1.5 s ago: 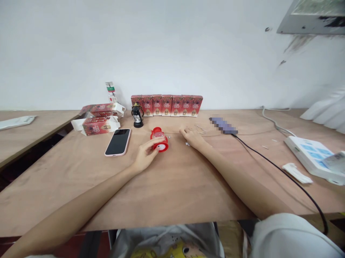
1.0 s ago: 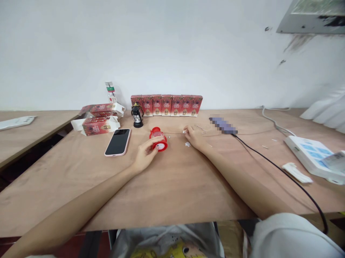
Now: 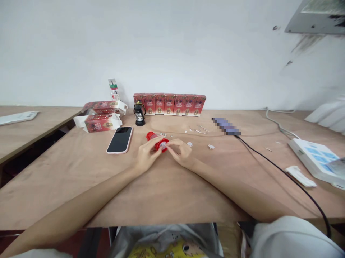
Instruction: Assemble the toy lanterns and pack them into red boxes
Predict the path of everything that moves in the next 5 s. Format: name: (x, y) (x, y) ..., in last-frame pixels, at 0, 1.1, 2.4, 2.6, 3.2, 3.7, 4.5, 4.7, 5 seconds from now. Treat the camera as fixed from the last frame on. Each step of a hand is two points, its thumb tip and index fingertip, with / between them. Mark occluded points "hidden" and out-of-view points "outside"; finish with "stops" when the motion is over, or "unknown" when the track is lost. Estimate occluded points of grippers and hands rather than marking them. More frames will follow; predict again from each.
red toy lantern: (157, 141) (156, 138) (157, 140) (157, 141) (157, 137) (158, 136) (159, 138) (164, 140) (161, 136)
left hand: (162, 148)/(164, 138) (161, 148)/(167, 139) (162, 148)/(166, 139) (162, 148)/(166, 139) (163, 149)/(168, 141) (162, 150)/(169, 145) (164, 152)/(164, 148) (164, 153)/(164, 149) (161, 147)/(160, 140)
right hand: (169, 147)/(166, 145) (168, 147)/(166, 148) (168, 148)/(166, 149) (168, 148)/(165, 150) (166, 146)/(168, 140) (165, 147)/(166, 144) (197, 132)/(205, 124) (195, 130)/(202, 124) (196, 127)/(201, 122)

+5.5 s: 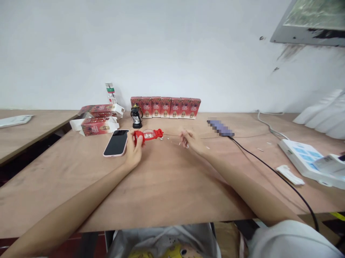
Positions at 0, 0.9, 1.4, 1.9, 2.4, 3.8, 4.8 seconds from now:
red toy lantern: (155, 138) (152, 138) (158, 145) (158, 145) (159, 146) (159, 148) (162, 145)
thin wire lantern handle: (182, 139) (171, 142) (172, 146) (171, 146) (171, 146) (172, 148) hidden
right hand: (183, 130)/(179, 138) (170, 153)/(171, 136) (172, 151)/(172, 136) (172, 152)/(172, 136) (171, 153)/(171, 138) (171, 156)/(170, 144) (179, 143)/(171, 137)

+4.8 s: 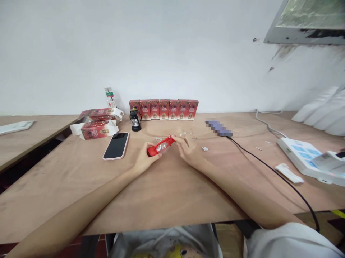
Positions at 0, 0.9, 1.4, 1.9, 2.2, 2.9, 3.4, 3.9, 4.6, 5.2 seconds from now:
red toy lantern: (161, 147) (169, 155) (176, 143) (178, 139) stops
red cardboard lantern box: (96, 130) (96, 130) (96, 130) (109, 130) (145, 150) (143, 162) (141, 159) (148, 154) (151, 149) (147, 150)
left hand: (162, 155)/(154, 147) (156, 164)/(161, 142) (108, 137)/(102, 124) (114, 134)/(111, 121) (146, 155)/(149, 144) (154, 168)/(163, 164) (152, 170)/(158, 160) (154, 164)/(160, 159) (163, 161)/(163, 150) (160, 160)/(162, 151)
right hand: (178, 145)/(170, 139) (165, 158)/(170, 137) (177, 142)/(186, 128) (164, 166)/(161, 156) (167, 162)/(161, 158) (169, 163)/(157, 159) (162, 163)/(160, 155) (169, 156)/(165, 153) (173, 153)/(171, 150) (172, 156)/(170, 154)

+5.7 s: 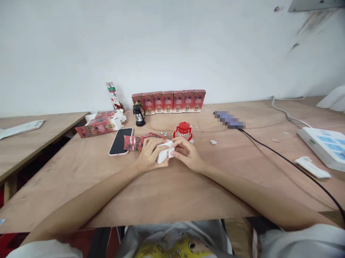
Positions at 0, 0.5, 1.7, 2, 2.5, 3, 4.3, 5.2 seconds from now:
red toy lantern: (183, 132) (183, 132) (183, 135) (204, 108) (170, 110) (170, 122) (173, 137) hidden
red cardboard lantern box: (151, 146) (153, 147) (163, 142) (161, 140) (165, 142) (167, 143) (168, 145) (168, 147)
left hand: (168, 156)/(169, 149) (170, 159)/(171, 153) (160, 140)/(161, 125) (166, 145)/(153, 126) (170, 153)/(157, 130) (171, 153)/(157, 129) (172, 156)/(151, 126) (170, 156)/(157, 127)
right hand: (172, 154)/(173, 149) (168, 155)/(170, 141) (178, 140)/(178, 126) (198, 113)/(220, 91) (164, 110)/(172, 87) (166, 131)/(168, 113) (186, 122)/(172, 121) (167, 137)/(155, 129)

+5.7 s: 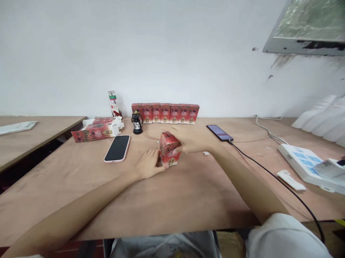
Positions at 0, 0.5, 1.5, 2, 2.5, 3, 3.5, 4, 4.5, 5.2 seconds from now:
red cardboard lantern box: (170, 149) (204, 120) hidden hidden (198, 114) stops
black toy lantern: (137, 123) (137, 123) (137, 123) (137, 123) (137, 123) (137, 123) (137, 123) (137, 123) (137, 122) (159, 146)
left hand: (167, 165)/(163, 153) (167, 166)/(164, 153) (166, 166)/(163, 152) (166, 166)/(164, 153) (167, 166)/(163, 152) (165, 165)/(163, 152) (150, 148)/(149, 137) (108, 132)/(102, 125) (137, 131)/(146, 128) (149, 150)/(151, 149)
right hand: (174, 150)/(160, 132) (206, 123)/(207, 110) unknown

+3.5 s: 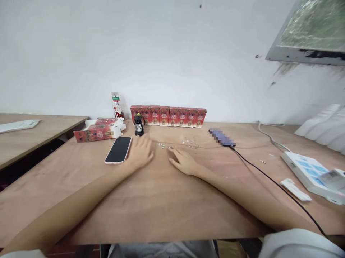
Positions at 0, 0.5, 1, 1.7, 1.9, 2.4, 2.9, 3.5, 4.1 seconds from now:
black toy lantern: (139, 124) (139, 124) (139, 124) (161, 150) (161, 155) (159, 152) (160, 152) (166, 158) (168, 159)
left hand: (152, 151)/(150, 140) (111, 133)/(105, 125) (139, 133)/(148, 130) (151, 153)/(153, 151) (151, 156)/(153, 154) (151, 157)/(151, 156) (152, 157)/(150, 155) (157, 162)/(157, 161) (159, 164)/(159, 163)
right hand: (170, 159)/(168, 148) (161, 153)/(160, 145) (166, 157)/(156, 153) (169, 158)/(167, 160) (169, 158)/(167, 160) (172, 158)/(169, 159) (177, 159)/(174, 159) (178, 163)/(177, 164) (176, 163)/(174, 164)

